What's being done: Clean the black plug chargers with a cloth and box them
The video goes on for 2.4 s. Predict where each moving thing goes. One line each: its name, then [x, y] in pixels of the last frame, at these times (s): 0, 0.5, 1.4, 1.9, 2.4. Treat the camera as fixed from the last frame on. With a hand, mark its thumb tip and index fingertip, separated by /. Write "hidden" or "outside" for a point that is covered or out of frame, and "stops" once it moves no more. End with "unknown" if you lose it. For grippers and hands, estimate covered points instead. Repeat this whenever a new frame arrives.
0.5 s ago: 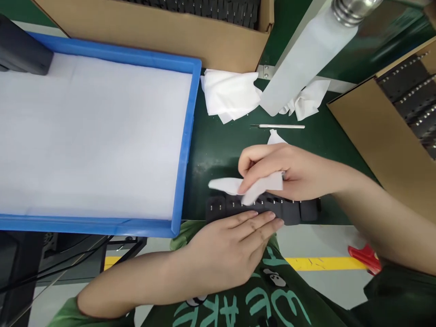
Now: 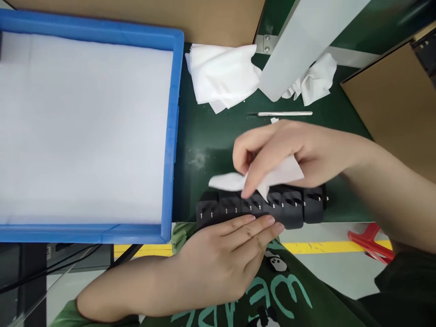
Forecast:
white wiping cloth: [262, 178] [233, 137] stops
bunch of three black plug chargers: [228, 209] [228, 209] [234, 209] [225, 212] [196, 269]
bunch of three black plug chargers: [293, 207] [293, 207] [291, 210] [310, 221] [289, 235]
right hand: [254, 171]/[243, 197] [309, 158]/[282, 112] [278, 235]/[293, 187] [295, 248]/[317, 199] [319, 203]/[261, 207]

